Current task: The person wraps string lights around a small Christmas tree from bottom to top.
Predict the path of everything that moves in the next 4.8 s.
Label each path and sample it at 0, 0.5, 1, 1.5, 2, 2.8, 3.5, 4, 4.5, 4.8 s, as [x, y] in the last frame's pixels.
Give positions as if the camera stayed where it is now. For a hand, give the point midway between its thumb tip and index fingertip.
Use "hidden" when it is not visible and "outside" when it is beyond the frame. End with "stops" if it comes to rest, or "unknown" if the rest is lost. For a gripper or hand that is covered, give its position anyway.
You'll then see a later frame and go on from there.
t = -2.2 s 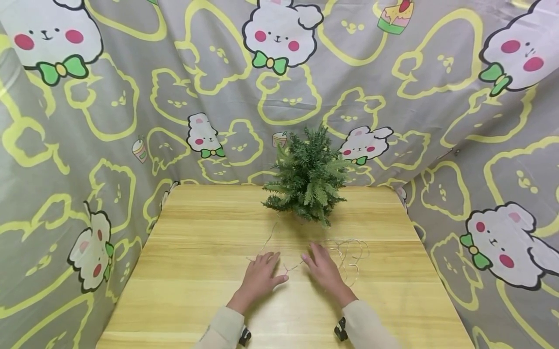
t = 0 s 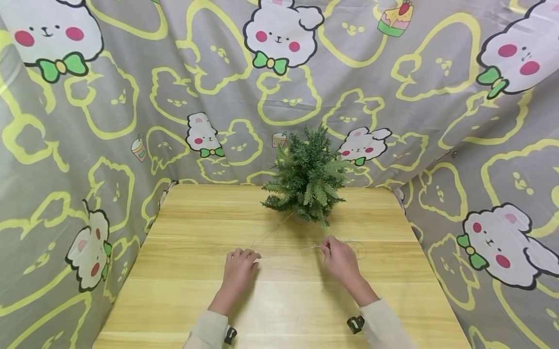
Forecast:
white wire string lights: [318, 247] [328, 246] [334, 250] [333, 242] [323, 240] [328, 231] [353, 225] [362, 223] [363, 221] [366, 217]
left hand: [259, 263] [261, 260] [254, 252] [248, 226] [244, 205] [252, 185] [266, 196] [275, 205] [285, 208] [290, 210]
right hand: [324, 250] [332, 248] [336, 246] [333, 249] [326, 253] [335, 250] [374, 242] [391, 237] [401, 231] [406, 227]

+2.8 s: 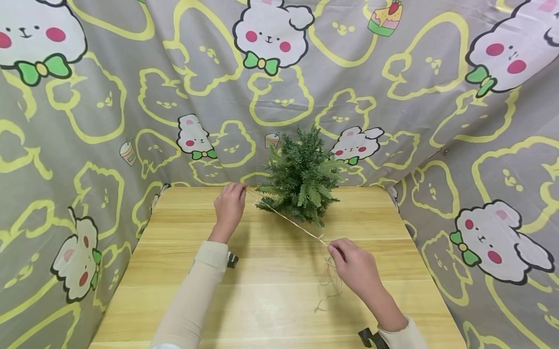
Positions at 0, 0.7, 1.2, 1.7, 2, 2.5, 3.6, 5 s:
white wire string lights: [320, 239] [342, 229] [351, 225] [355, 222] [358, 219] [359, 218] [378, 216] [394, 209]
left hand: [245, 187] [260, 198] [269, 206] [279, 209] [285, 211] [289, 214] [379, 214] [378, 189]
right hand: [330, 251] [369, 242] [385, 237] [395, 230] [400, 226] [396, 225] [384, 220] [417, 238]

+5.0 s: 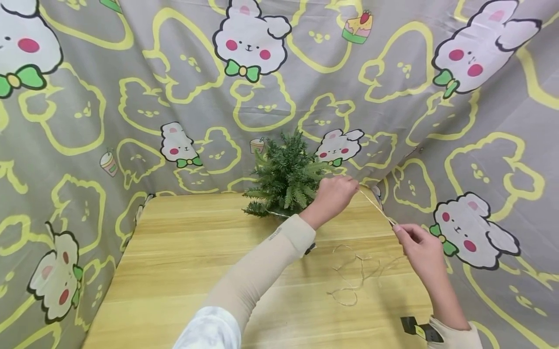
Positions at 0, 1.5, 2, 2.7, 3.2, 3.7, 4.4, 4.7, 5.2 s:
white wire string lights: [376, 206] [393, 204] [394, 202] [400, 187] [392, 180] [384, 174] [366, 167] [359, 164] [346, 165]
left hand: [360, 187] [350, 187] [350, 193] [400, 188] [393, 172] [381, 151] [360, 131] [350, 125] [332, 115]
right hand: [398, 232] [471, 244] [445, 215] [408, 191] [394, 187] [384, 189] [368, 198] [364, 203] [356, 215]

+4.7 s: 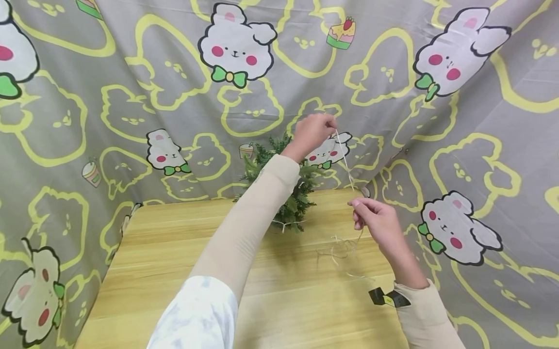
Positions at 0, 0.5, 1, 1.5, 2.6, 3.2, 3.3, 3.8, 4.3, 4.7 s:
white wire string lights: [347, 167] [334, 168] [321, 162] [308, 159] [295, 170] [283, 169] [280, 168] [255, 173] [236, 154] [234, 158]
left hand: [337, 128] [319, 119] [306, 114] [287, 114] [271, 124] [266, 128] [265, 129] [257, 131] [254, 133] [254, 140]
right hand: [353, 204] [345, 217] [338, 231] [335, 230] [314, 220] [302, 212] [298, 208] [253, 195] [204, 192] [195, 198]

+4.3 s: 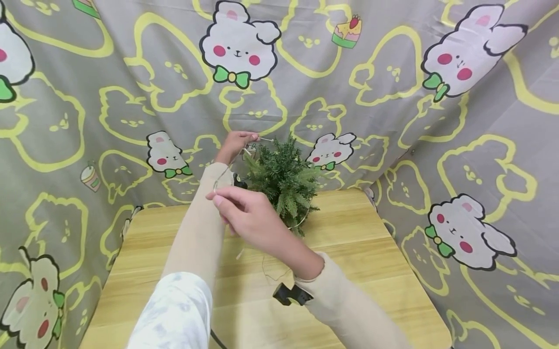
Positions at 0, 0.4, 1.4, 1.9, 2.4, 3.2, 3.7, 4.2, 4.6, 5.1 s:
white wire string lights: [240, 157] [238, 161] [250, 183] [248, 189] [252, 212] [283, 213] [295, 205] [298, 199] stops
left hand: [257, 134] [257, 142] [249, 158] [236, 176] [248, 209] [265, 213] [271, 205] [273, 199] [276, 197] [282, 200]
right hand: [209, 200] [199, 206] [222, 228] [241, 231] [262, 223] [330, 219] [355, 215] [379, 212] [393, 207] [400, 201]

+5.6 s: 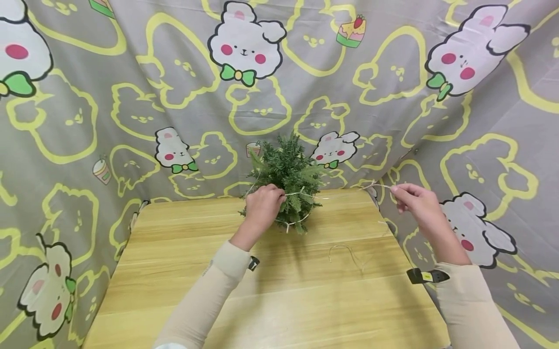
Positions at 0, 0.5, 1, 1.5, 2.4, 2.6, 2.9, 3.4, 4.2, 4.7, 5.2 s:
white wire string lights: [303, 193] [324, 200] [327, 197] [325, 194] [311, 190] [308, 189] [306, 182] [302, 180] [299, 180] [296, 184] [294, 182]
left hand: [287, 196] [317, 176] [348, 169] [346, 165] [335, 136] [331, 130] [323, 122] [311, 118] [282, 125] [273, 128] [264, 135]
right hand: [394, 192] [376, 182] [354, 174] [349, 174] [354, 188] [353, 190] [349, 192] [340, 193] [320, 194] [313, 196] [305, 198]

